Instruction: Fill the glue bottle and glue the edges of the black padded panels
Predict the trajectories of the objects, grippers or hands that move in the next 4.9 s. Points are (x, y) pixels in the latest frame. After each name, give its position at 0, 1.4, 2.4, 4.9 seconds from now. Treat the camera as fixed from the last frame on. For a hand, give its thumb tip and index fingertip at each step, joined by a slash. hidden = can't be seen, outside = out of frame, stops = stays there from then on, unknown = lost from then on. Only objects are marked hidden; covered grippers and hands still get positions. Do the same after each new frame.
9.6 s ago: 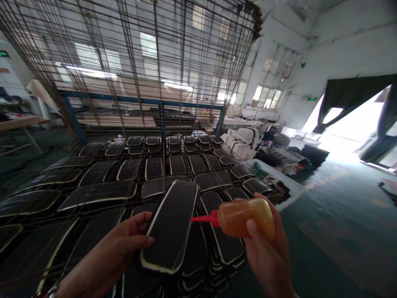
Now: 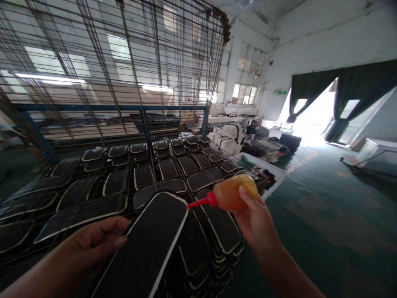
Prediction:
amber glue bottle with red nozzle: (233, 193) (227, 237) (243, 221) (213, 223)
black padded panel with pale edging: (146, 248) (131, 263) (148, 225) hidden
left hand: (126, 240)/(130, 238) (132, 227)/(131, 219) (118, 229)/(121, 222) unknown
right hand: (240, 186)/(240, 183) (226, 247)/(226, 204) (247, 229)/(251, 199) (225, 210)/(215, 203)

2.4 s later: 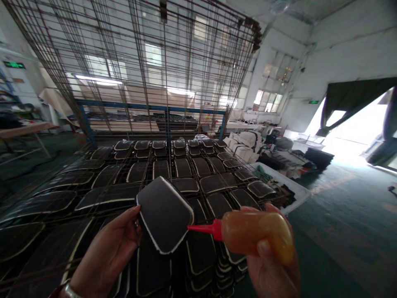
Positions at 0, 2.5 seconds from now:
amber glue bottle with red nozzle: (253, 233) (228, 224)
right hand: (263, 237)/(269, 209) (239, 215)/(228, 206)

